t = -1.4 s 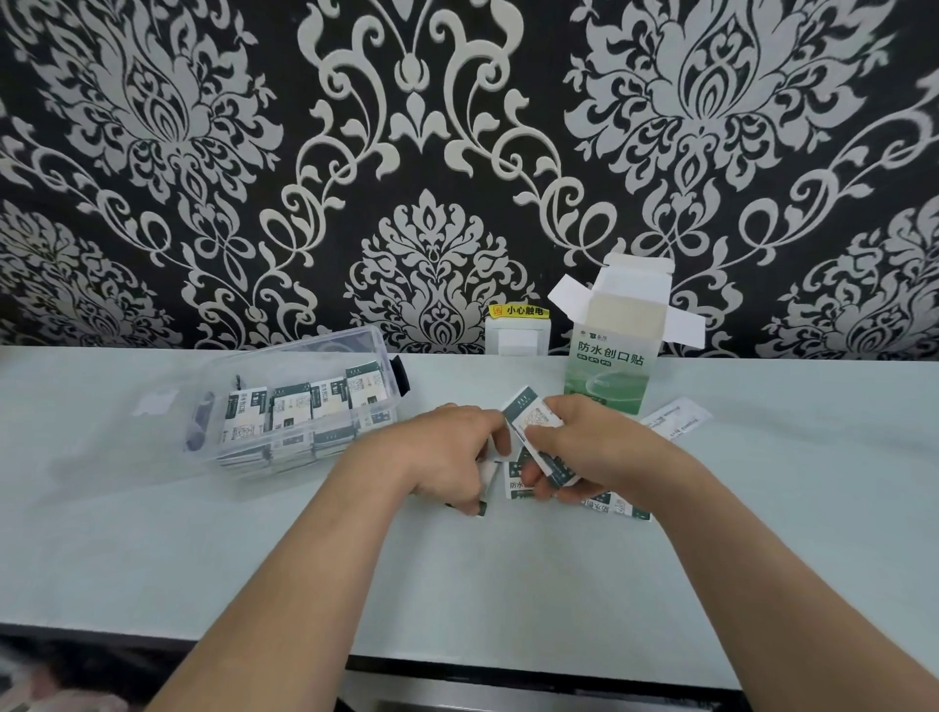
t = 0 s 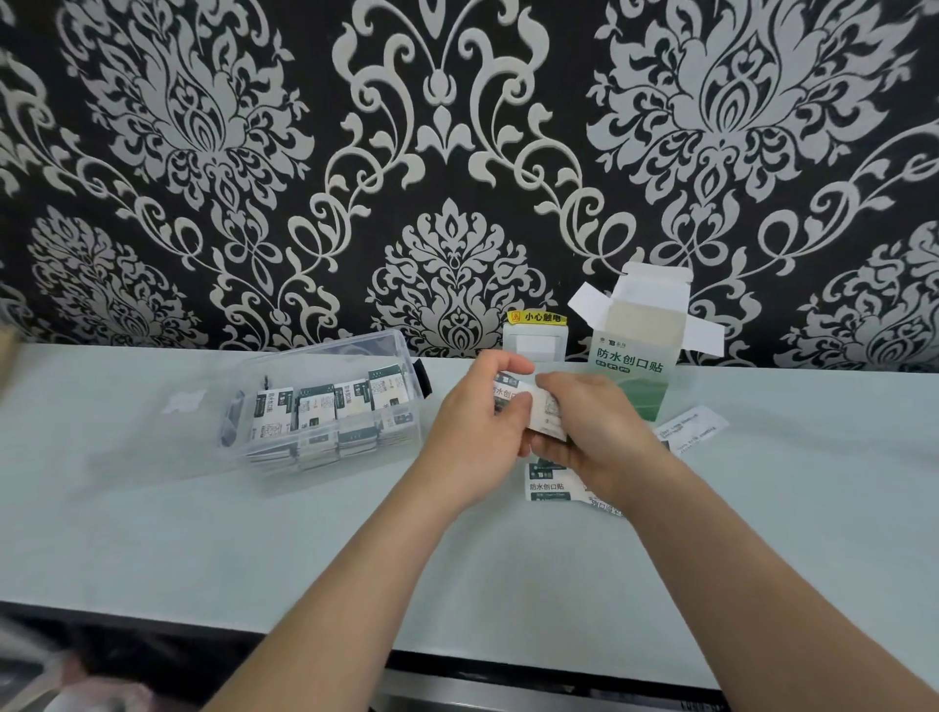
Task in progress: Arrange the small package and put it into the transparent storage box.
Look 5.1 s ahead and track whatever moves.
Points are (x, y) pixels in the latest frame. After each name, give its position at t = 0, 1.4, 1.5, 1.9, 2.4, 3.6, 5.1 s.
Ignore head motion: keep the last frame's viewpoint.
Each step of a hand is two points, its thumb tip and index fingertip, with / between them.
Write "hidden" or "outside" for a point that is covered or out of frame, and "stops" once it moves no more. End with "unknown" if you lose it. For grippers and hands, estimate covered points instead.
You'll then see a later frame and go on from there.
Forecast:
stack of bandage packets: (528, 405) (346, 396) (346, 397) hidden hidden hidden hidden
stack of bandage packets: (565, 484) (565, 484) (565, 484) (565, 484) (628, 464) (579, 417) (584, 411)
left hand: (519, 391)/(535, 372) (355, 408)/(345, 406) (350, 402)/(334, 397) (456, 377)/(482, 368) (599, 478)/(591, 438) (571, 404)/(562, 406) (542, 380)/(550, 382)
right hand: (534, 379)/(514, 396) (437, 376)/(427, 379) (443, 378)/(431, 381) (532, 432)/(530, 407) (618, 492)/(587, 443) (578, 339)/(551, 355) (521, 371)/(521, 389)

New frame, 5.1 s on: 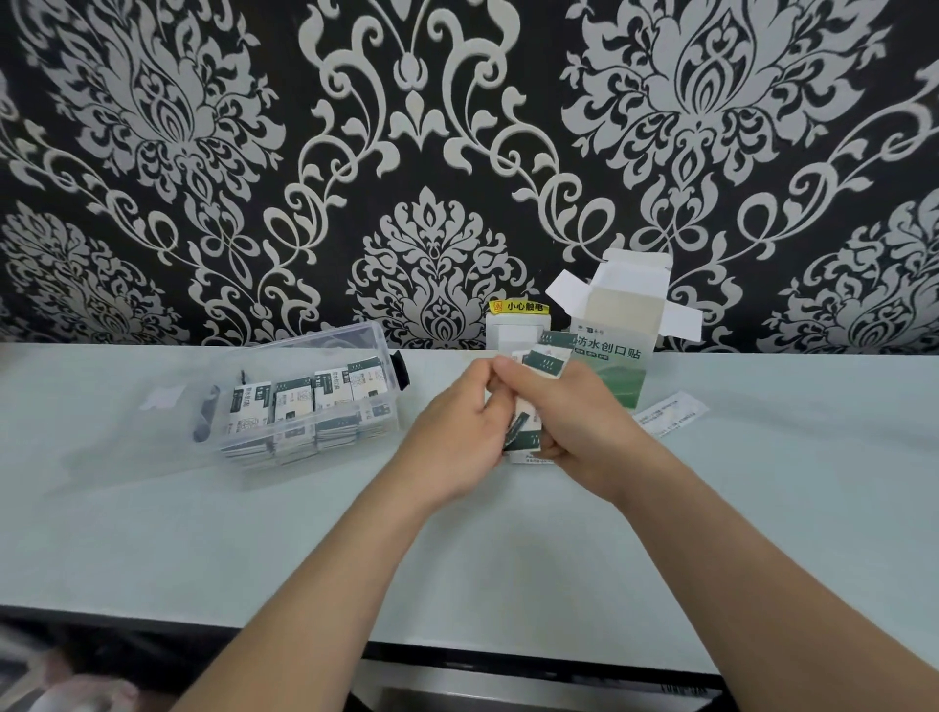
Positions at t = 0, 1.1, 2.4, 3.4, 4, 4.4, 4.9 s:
stack of bandage packets: (534, 396) (403, 393) (242, 373) hidden hidden hidden hidden
stack of bandage packets: hidden hidden (561, 432) (561, 432) (501, 437) (503, 431) (514, 452)
white bandage packet: (671, 415) (671, 415) (671, 415) hidden (639, 425) (653, 423) (637, 439)
left hand: (516, 369)/(526, 371) (422, 383)/(432, 379) (269, 396)/(271, 371) (544, 466)/(557, 426) (489, 444)/(504, 422) (493, 410)/(507, 401) (518, 460)/(527, 440)
right hand: (496, 360)/(496, 378) (459, 372)/(457, 397) (333, 379)/(318, 389) (587, 418)/(575, 403) (633, 433)/(655, 386) (640, 443)/(642, 406) (641, 460)/(627, 422)

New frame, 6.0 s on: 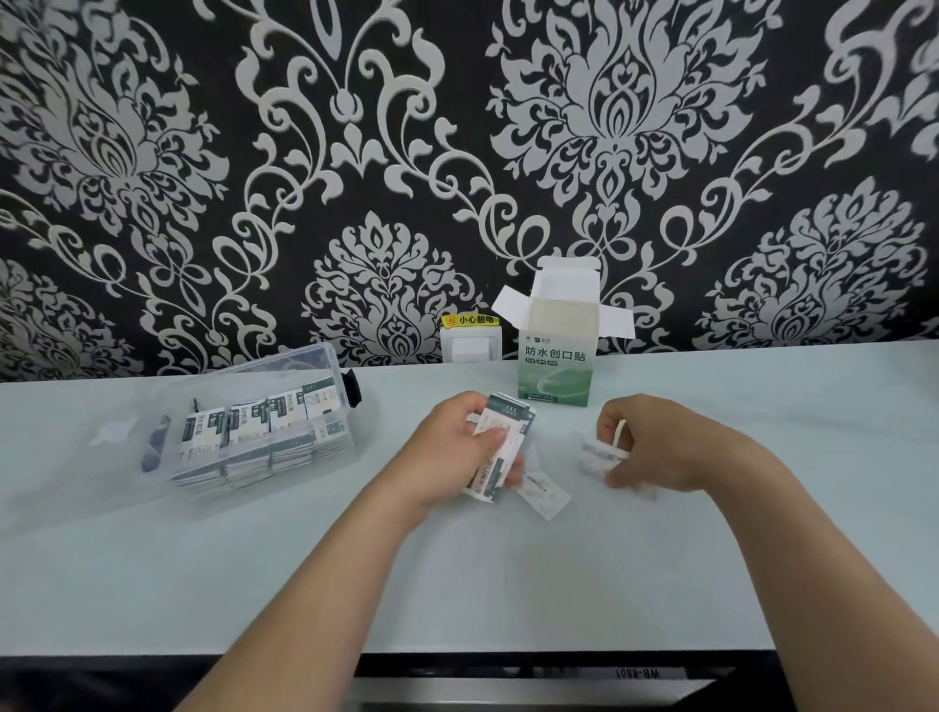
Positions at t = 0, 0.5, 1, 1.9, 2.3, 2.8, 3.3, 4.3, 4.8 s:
stack of bandage packets: (499, 445) (494, 396) (521, 391) (553, 409) (554, 415) (549, 415) (545, 408) (522, 389) (454, 398)
left hand: (499, 429)/(510, 422) (479, 377)/(513, 387) (502, 385)/(526, 382) (524, 481)/(534, 458) (532, 482)/(544, 453) (532, 481)/(536, 439) (513, 480)/(525, 448) (503, 381)/(505, 331) (437, 382)/(439, 335)
right hand: (607, 475)/(608, 448) (476, 405)/(495, 401) (510, 397)/(495, 386) (571, 422)/(541, 416) (560, 454)/(543, 440) (555, 458)/(543, 430) (556, 450)/(547, 431) (513, 353)/(491, 363) (458, 394)/(435, 407)

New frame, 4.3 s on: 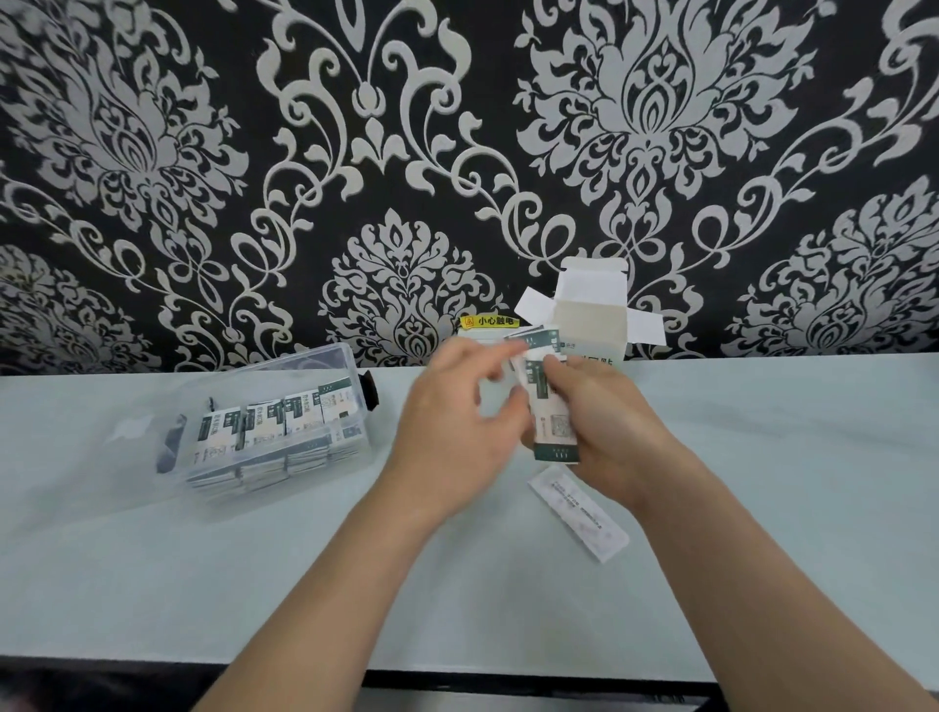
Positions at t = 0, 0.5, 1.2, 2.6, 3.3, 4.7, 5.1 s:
stack of bandage packets: (546, 396) (471, 405) (408, 370) (322, 401) hidden hidden hidden
small bunch of bandage packets: hidden (442, 474) (442, 474) (442, 474) (442, 474) (485, 462) (489, 469)
white bandage packet: (580, 512) (580, 512) (580, 512) (580, 512) (580, 512) (562, 523) (562, 521)
left hand: (529, 389)/(532, 336) (458, 388)/(462, 339) (398, 363)/(390, 341) (332, 399)/(307, 389) (441, 467)/(465, 430) (462, 485)/(471, 476) (470, 493)/(474, 480)
right hand: (538, 359)/(514, 368) (481, 402)/(456, 414) (419, 383)/(401, 371) (396, 393)/(374, 378) (526, 523)/(529, 432) (544, 499)/(538, 478) (558, 467)/(553, 474)

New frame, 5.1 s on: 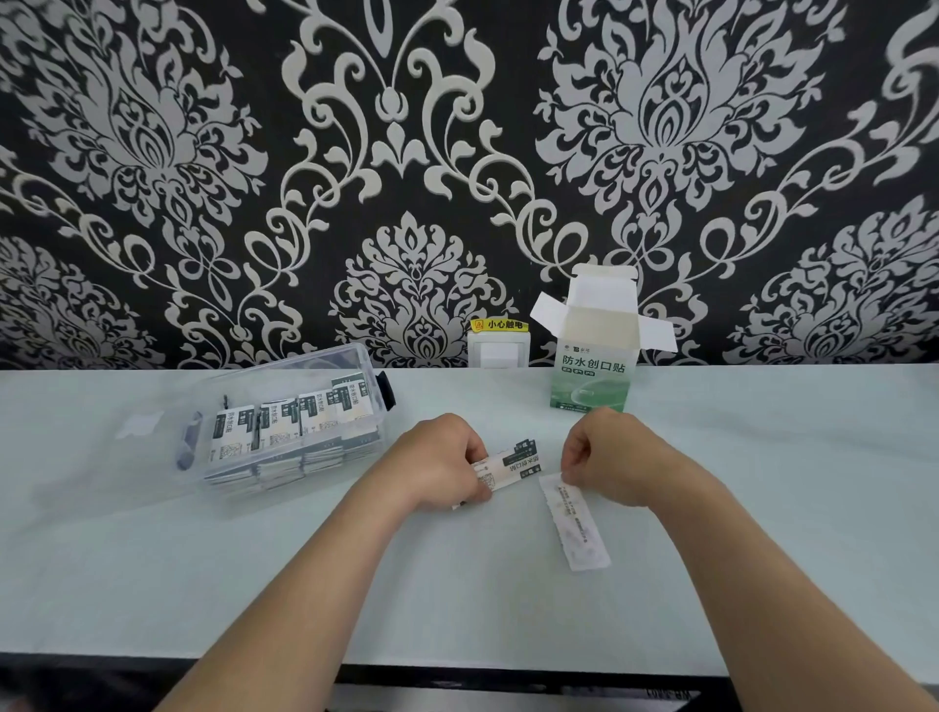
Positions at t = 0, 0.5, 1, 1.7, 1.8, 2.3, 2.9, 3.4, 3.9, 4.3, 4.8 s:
small bunch of bandage packets: (503, 470) (490, 407) (507, 394) (382, 370) (323, 356) (299, 407) hidden hidden hidden hidden hidden
white bandage packet: (575, 521) (519, 424) hidden hidden hidden hidden hidden hidden hidden hidden hidden
left hand: (485, 493)/(489, 481) (498, 410)/(521, 424) (488, 397)/(507, 376) (377, 374)/(379, 376) (313, 356)/(314, 354) (285, 415)/(295, 401) (327, 373)/(333, 398) (376, 377)/(342, 441) (362, 378)/(363, 411) (365, 415)/(368, 400) (367, 421)/(365, 403)
right hand: (571, 469)/(567, 476) (557, 407)/(551, 397) (559, 352)/(535, 362) (395, 352)/(394, 321) (393, 342)/(386, 315) (404, 385)/(382, 360) (384, 351)/(365, 370) (386, 326)/(359, 369) (388, 340)/(361, 371) (393, 347)/(383, 380) (390, 356)/(383, 381)

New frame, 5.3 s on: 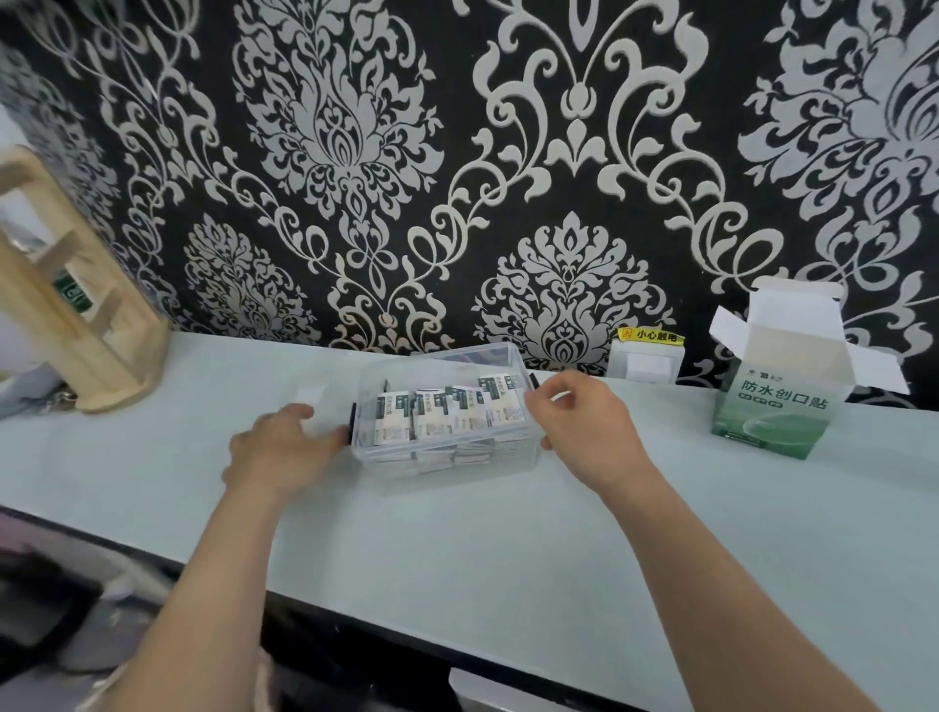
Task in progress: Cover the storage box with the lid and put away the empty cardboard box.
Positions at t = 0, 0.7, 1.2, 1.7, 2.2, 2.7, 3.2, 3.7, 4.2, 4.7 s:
clear plastic storage box: (446, 415) (484, 423) (487, 436) (487, 436) (487, 431) (510, 431) (524, 428) (528, 417) (540, 408) (529, 395)
clear plastic lid with sticker: (291, 418) (319, 380) (488, 332) (481, 383) (486, 400) (511, 401) (524, 399) (529, 391) (542, 382) (530, 374)
green and white cardboard box: (785, 386) (785, 386) (785, 386) (785, 386) (785, 386) (785, 386) (785, 386) (785, 386) (760, 370) (710, 346)
left hand: (350, 434)/(312, 421) (308, 403)/(298, 417) (356, 309)/(377, 297) (399, 377)/(412, 375) (408, 390)/(408, 416) (436, 386)/(443, 388) (446, 396)/(430, 383) (528, 410)/(482, 364) (574, 395)/(575, 361) (674, 420)/(633, 326)
right hand: (526, 386)/(531, 396) (582, 389)/(601, 421) (596, 325)/(574, 317) (581, 385)/(585, 420) (584, 402)/(580, 417) (586, 404)/(601, 396) (618, 406)/(624, 434) (645, 377)/(669, 313) (730, 389)/(730, 357) (687, 374)/(707, 404)

